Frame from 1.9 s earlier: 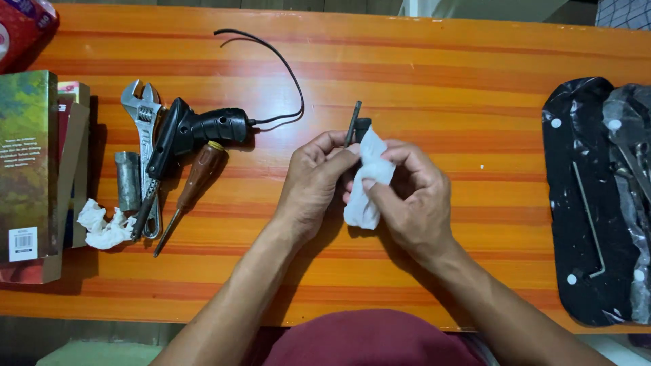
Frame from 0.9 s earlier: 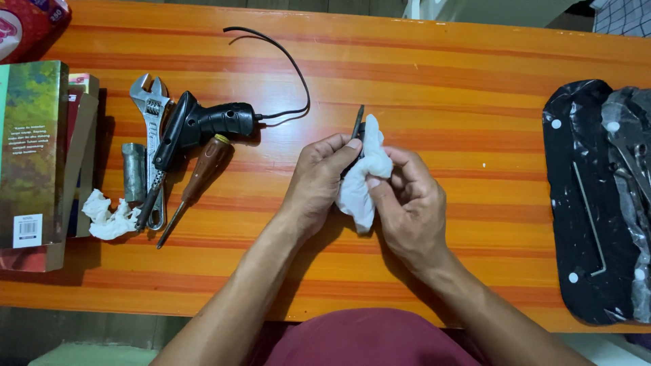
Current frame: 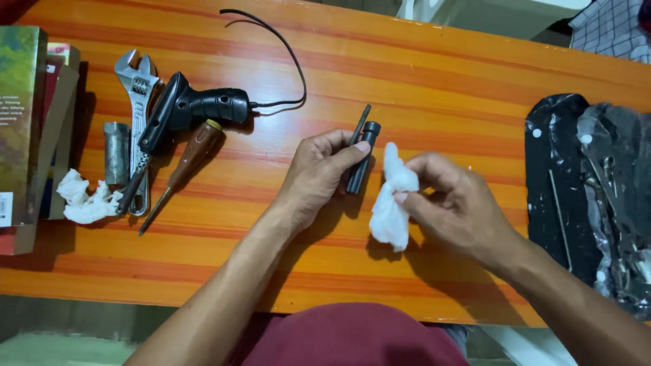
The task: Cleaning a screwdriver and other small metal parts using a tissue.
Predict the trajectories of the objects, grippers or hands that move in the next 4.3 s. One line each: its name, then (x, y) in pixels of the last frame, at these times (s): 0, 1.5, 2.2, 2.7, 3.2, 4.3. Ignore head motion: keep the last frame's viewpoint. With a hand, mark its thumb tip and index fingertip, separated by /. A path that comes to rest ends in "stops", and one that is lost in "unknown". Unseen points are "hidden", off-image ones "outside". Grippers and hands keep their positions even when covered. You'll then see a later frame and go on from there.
white tissue: (393, 198) (364, 172) (361, 175) (356, 200) (352, 199) (357, 180)
black screwdriver handle and metal shaft: (361, 153) (363, 131) (358, 130) (358, 147) (359, 147) (360, 129)
left hand: (364, 144)/(369, 151) (358, 140)/(368, 130) (355, 142)/(361, 135) (355, 139)/(361, 134) (357, 136)/(362, 142) (358, 133)/(365, 137)
right hand: (397, 197)/(397, 183) (368, 166)/(377, 146) (369, 157)/(375, 151) (369, 181)/(377, 178) (373, 177)/(376, 169) (369, 169)/(377, 153)

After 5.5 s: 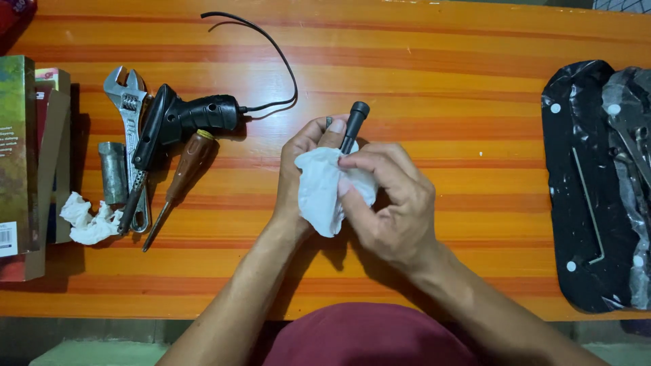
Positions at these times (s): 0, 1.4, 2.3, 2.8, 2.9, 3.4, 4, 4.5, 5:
white tissue: (328, 187) (379, 130) (341, 117) (381, 117) (372, 104) (335, 170) (355, 120) (361, 131) (354, 135)
black screwdriver handle and metal shaft: (351, 132) (351, 161) (342, 168) (345, 162) (350, 160) (350, 108) (341, 164) (332, 169) (331, 158)
left hand: (338, 124)/(349, 135) (350, 137)/(359, 152) (347, 132)/(356, 138) (350, 128)/(360, 123) (352, 131)/(363, 129) (344, 127)/(349, 114) (349, 136)/(360, 137) (344, 136)/(354, 128) (336, 122)/(351, 116)
right hand: (352, 174)/(350, 159) (391, 125)/(392, 120) (356, 160)/(357, 136) (363, 153)/(364, 142) (368, 146)/(368, 135) (331, 209)/(332, 198) (380, 135)/(374, 128) (354, 165)/(349, 161) (349, 180)/(347, 135)

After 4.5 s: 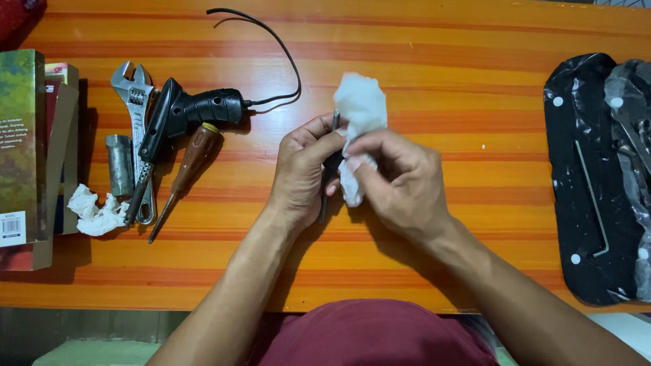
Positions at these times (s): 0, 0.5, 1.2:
white tissue: (360, 124) (353, 127) (361, 103)
left hand: (344, 129)/(354, 122) (336, 116)/(351, 111) (344, 135)/(356, 130)
right hand: (354, 158)/(349, 154) (348, 171)/(346, 127) (369, 138)/(369, 119)

